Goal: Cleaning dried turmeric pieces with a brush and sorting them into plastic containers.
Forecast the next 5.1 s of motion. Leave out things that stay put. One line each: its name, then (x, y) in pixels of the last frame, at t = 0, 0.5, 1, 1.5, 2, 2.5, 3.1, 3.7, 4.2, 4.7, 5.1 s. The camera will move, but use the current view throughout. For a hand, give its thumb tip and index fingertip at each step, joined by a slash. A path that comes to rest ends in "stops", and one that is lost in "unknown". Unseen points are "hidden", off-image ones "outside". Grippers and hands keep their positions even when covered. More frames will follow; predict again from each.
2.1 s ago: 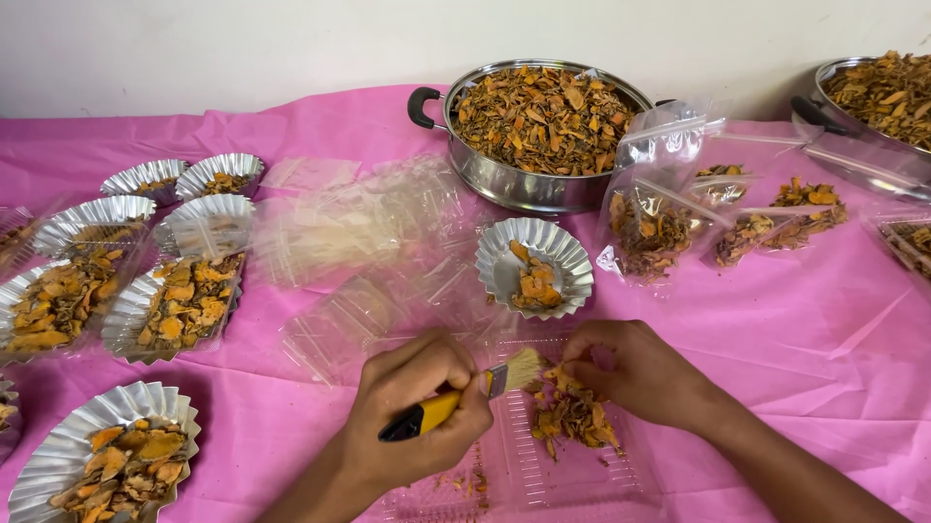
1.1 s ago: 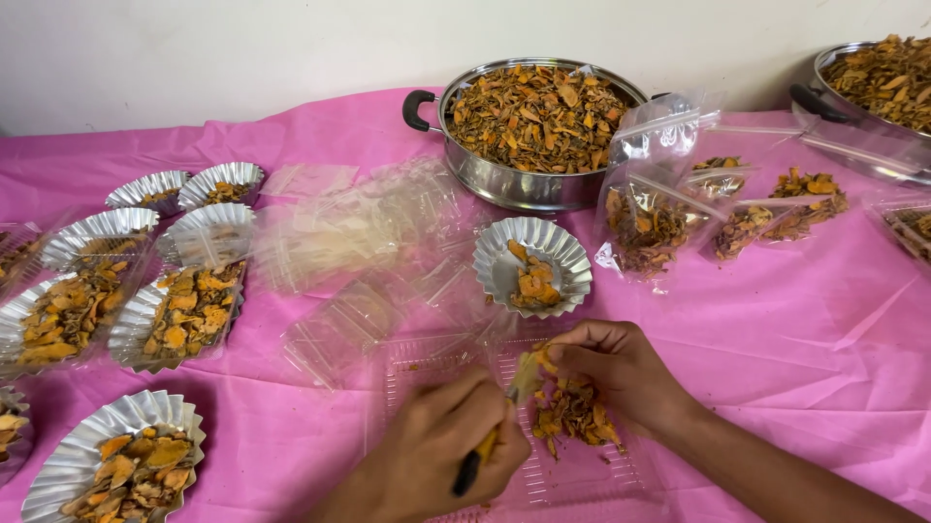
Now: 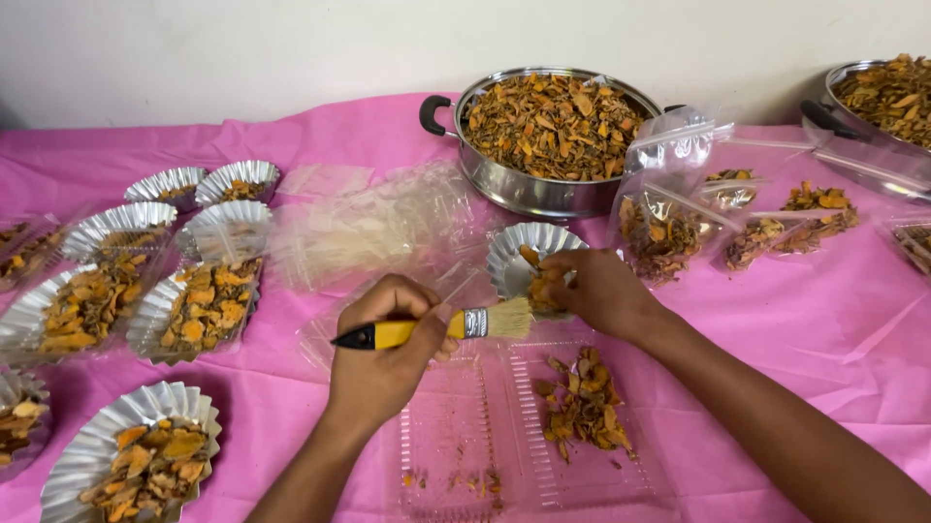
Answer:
yellow and black paintbrush: (433, 328) (460, 359) (470, 372) (482, 392) (501, 420) (489, 410) (435, 379) (494, 391) (502, 406) (448, 369) (448, 372)
dried turmeric piece: hidden hidden hidden (576, 370) (570, 360) (588, 363) (563, 305) hidden hidden hidden hidden
dried turmeric piece: hidden hidden hidden hidden hidden hidden hidden (566, 367) (581, 362) (558, 284) hidden
left hand: (445, 308)/(430, 328) (478, 341)/(457, 363) (490, 355)/(463, 377) (507, 375)/(476, 399) (498, 402)/(490, 437) (510, 398)/(493, 416) (453, 350)/(423, 383) (516, 375)/(495, 393) (513, 395)/(479, 419) (462, 350)/(441, 370) (467, 352)/(437, 375)
right hand: (556, 291)/(540, 272) (602, 376)/(600, 383) (603, 391)/(601, 393) (582, 374)/(572, 379) (587, 360)/(577, 354) (589, 372)/(583, 370) (582, 316)/(575, 324) (580, 358)/(565, 334) (583, 369)/(566, 341) (561, 292)/(549, 252) (580, 360)/(606, 381)

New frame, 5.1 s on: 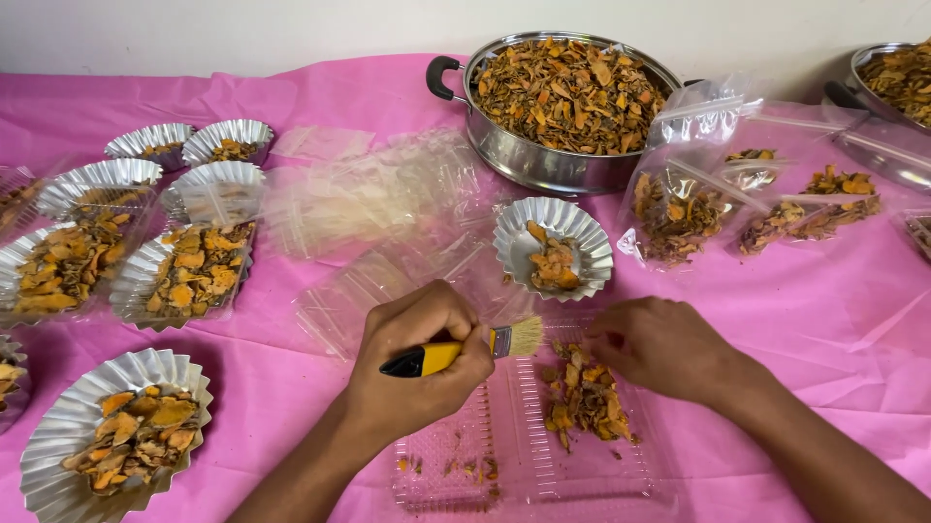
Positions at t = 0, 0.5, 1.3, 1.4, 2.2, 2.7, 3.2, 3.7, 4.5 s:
yellow and black paintbrush: (461, 350) (483, 368) (496, 376) (497, 375) (500, 383) (494, 396) (536, 411) (491, 390) (500, 378)
pale dried turmeric sliver: hidden hidden hidden hidden (584, 354) (583, 354) (582, 341) (575, 329) (591, 322)
left hand: (481, 330)/(450, 353) (505, 348)/(472, 371) (516, 361)/(482, 382) (516, 362)/(482, 382) (519, 370)/(502, 391) (506, 384)/(483, 405) (556, 398)/(525, 447) (516, 370)/(488, 392) (517, 367)/(491, 392)
right hand: (589, 341)/(613, 363) (578, 377)/(591, 383) (584, 373)/(579, 374) (583, 373)/(576, 373) (592, 351)/(574, 336) (589, 362)/(587, 350) (572, 345)/(562, 338) (579, 349)/(571, 326) (589, 340)/(589, 329)

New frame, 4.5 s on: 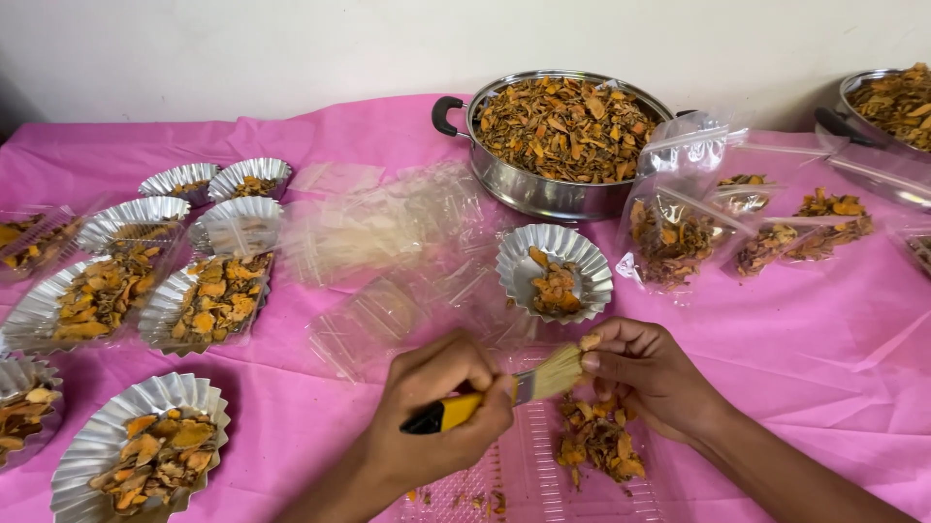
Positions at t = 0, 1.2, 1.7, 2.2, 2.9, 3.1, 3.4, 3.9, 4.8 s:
yellow and black paintbrush: (492, 395) (471, 369) (441, 348) (463, 376) (462, 387) (511, 412) (512, 422) (527, 441) (513, 421)
thin dried turmeric slice: hidden hidden hidden hidden (597, 377) (597, 363) (596, 365) (586, 365) (596, 350)
left hand: (508, 385)/(482, 409) (492, 345)/(470, 368) (463, 323)/(441, 348) (486, 352)/(458, 374) (487, 363)/(458, 388) (536, 403)/(524, 414) (544, 411)/(518, 426) (530, 416)/(521, 456) (539, 403)/(509, 431)
right hand: (586, 362)/(585, 351) (594, 336)/(582, 340) (587, 398)/(576, 394) (622, 460)/(622, 444) (596, 394)/(582, 376) (591, 395)/(573, 343) (581, 390)/(573, 350) (584, 379)/(575, 346) (610, 353)/(605, 350)

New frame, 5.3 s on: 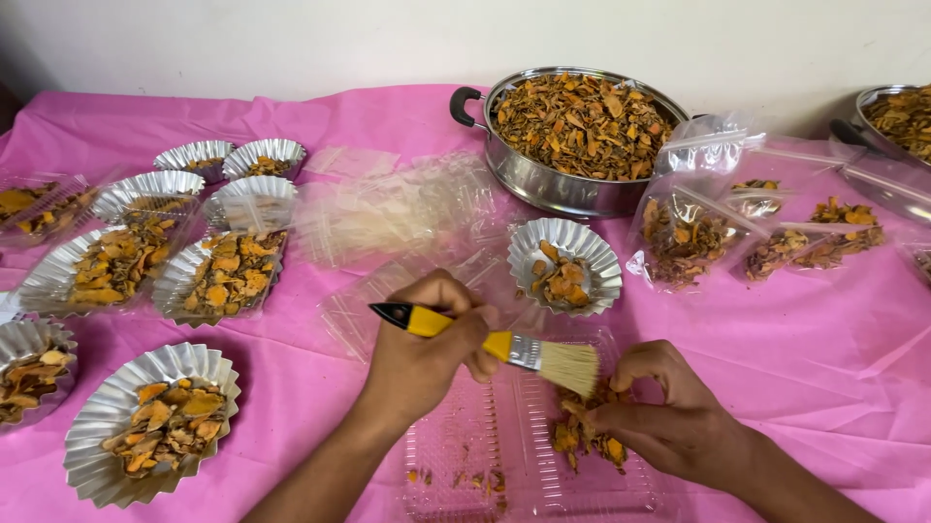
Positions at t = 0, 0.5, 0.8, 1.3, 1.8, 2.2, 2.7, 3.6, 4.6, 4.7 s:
yellow and black paintbrush: (483, 341) (448, 309) (474, 339) (486, 354) (530, 408) (501, 386) (540, 393) (469, 328) (517, 379) (523, 390)
dried turmeric piece: (579, 413) (577, 276) hidden hidden hidden hidden hidden hidden hidden hidden
orange dried turmeric slice: hidden hidden hidden (565, 413) (582, 362) (584, 352) (587, 353) (580, 272) hidden hidden
left hand: (496, 312)/(476, 328) (458, 292)/(447, 306) (490, 319)/(476, 331) (511, 332)/(485, 351) (529, 393)/(523, 422) (527, 364)/(497, 391) (554, 380)/(526, 408) (485, 302)/(465, 328) (540, 360)/(512, 382) (549, 368)/(516, 392)
right hand: (598, 431)/(588, 413) (603, 299)/(586, 278) (602, 440)/(579, 389) (572, 416)/(558, 414) (592, 376)/(582, 378) (597, 364)/(584, 365) (595, 367)/(587, 369) (596, 299)/(583, 259) (611, 416)/(619, 417) (604, 404)/(596, 396)

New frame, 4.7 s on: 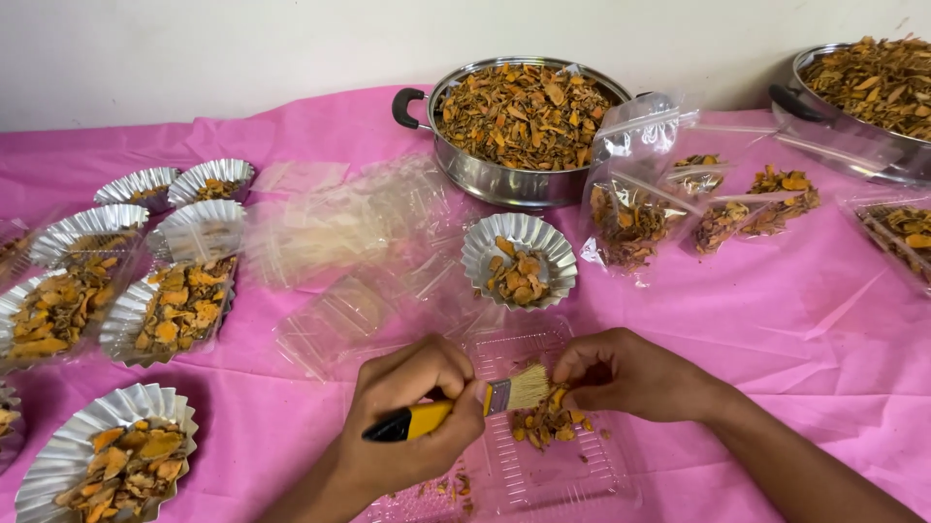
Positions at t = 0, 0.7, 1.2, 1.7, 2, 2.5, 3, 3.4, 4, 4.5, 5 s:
yellow and black paintbrush: (458, 407) (446, 405) (466, 401) (445, 407) (461, 411) (477, 409) (405, 356) (419, 346) (444, 364) (452, 387) (483, 416)
broad dried turmeric slice: (557, 395) (545, 380) (545, 366) (541, 365) (544, 361) (551, 370) (533, 384) (532, 273) hidden hidden hidden
small dried turmeric piece: hidden hidden hidden hidden hidden hidden hidden hidden hidden (565, 382) (559, 356)
left hand: (483, 381)/(450, 411) (467, 378)/(437, 409) (488, 380)/(458, 410) (467, 389)/(447, 412) (485, 391)/(453, 423) (500, 406)/(487, 419) (422, 326)/(399, 357) (429, 320)/(409, 349) (459, 338)/(436, 367) (473, 366)/(444, 393) (507, 399)/(485, 419)
right hand: (564, 400)/(556, 393) (556, 382)/(540, 367) (560, 373)/(551, 364) (554, 371)/(552, 366) (558, 366)/(556, 364) (543, 381)/(542, 380) (553, 390)/(549, 380) (558, 291)/(536, 270) (590, 412)/(571, 395) (570, 380)/(571, 384) (563, 360)/(553, 353)

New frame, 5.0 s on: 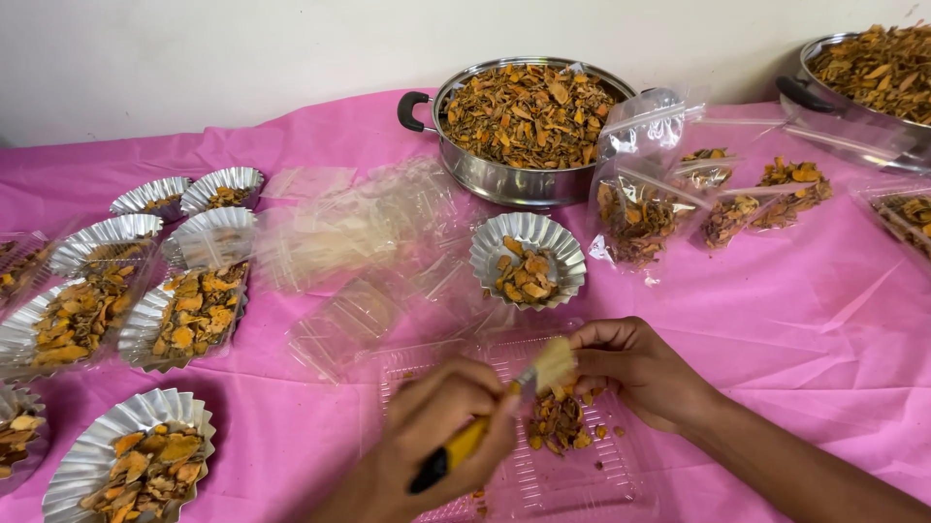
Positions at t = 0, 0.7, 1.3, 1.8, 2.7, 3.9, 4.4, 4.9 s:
yellow and black paintbrush: (492, 417) (428, 332) (463, 365) (460, 373) (459, 383) (469, 400) (485, 383) (450, 362)
left hand: (515, 399)/(494, 419) (440, 309)/(430, 328) (480, 344)/(457, 367) (478, 351)/(450, 377) (479, 360)/(444, 386) (486, 384)/(469, 412) (503, 359)/(477, 386) (468, 337)/(442, 368)
right hand: (571, 360)/(562, 353) (571, 323)/(552, 314) (558, 399)/(549, 388) (568, 391)/(569, 403) (569, 407)/(578, 411) (573, 357)/(552, 339) (555, 386)/(542, 335) (582, 358)/(584, 367)

